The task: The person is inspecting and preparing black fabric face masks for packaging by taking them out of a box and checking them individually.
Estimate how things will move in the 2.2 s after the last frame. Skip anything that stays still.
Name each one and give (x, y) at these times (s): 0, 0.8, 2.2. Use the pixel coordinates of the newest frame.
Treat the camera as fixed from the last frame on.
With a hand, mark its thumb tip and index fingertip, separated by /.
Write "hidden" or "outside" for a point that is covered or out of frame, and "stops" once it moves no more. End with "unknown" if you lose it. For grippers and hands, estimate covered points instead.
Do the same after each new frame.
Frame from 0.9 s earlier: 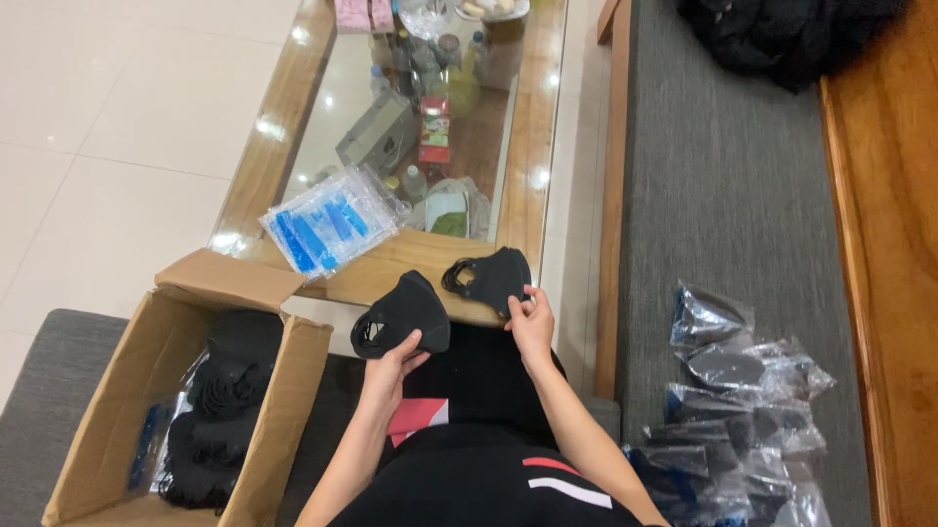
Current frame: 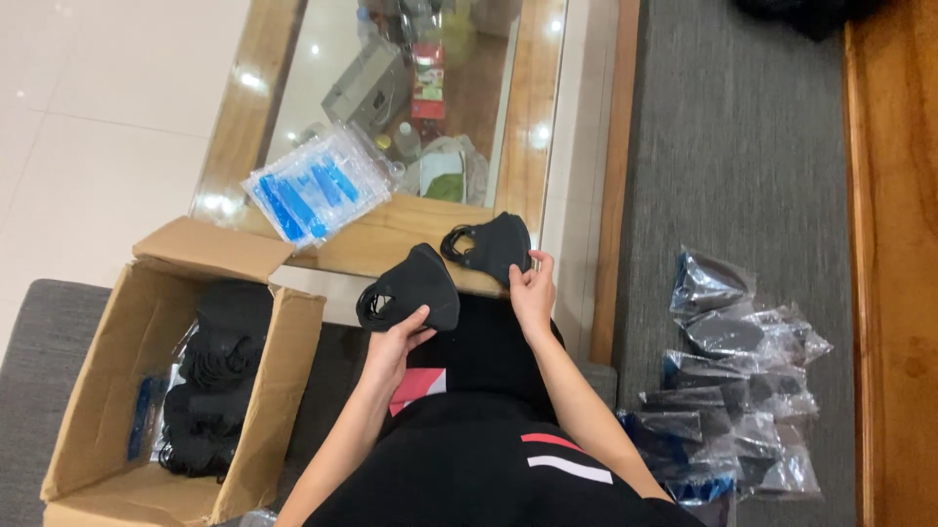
stack of black fabric masks: (413, 291) (437, 296) (429, 289)
left hand: (432, 307)/(416, 292) (459, 314)/(447, 297) (456, 309)/(441, 296)
right hand: (515, 268)/(530, 256) (463, 299)/(477, 255) (466, 292)/(468, 281)

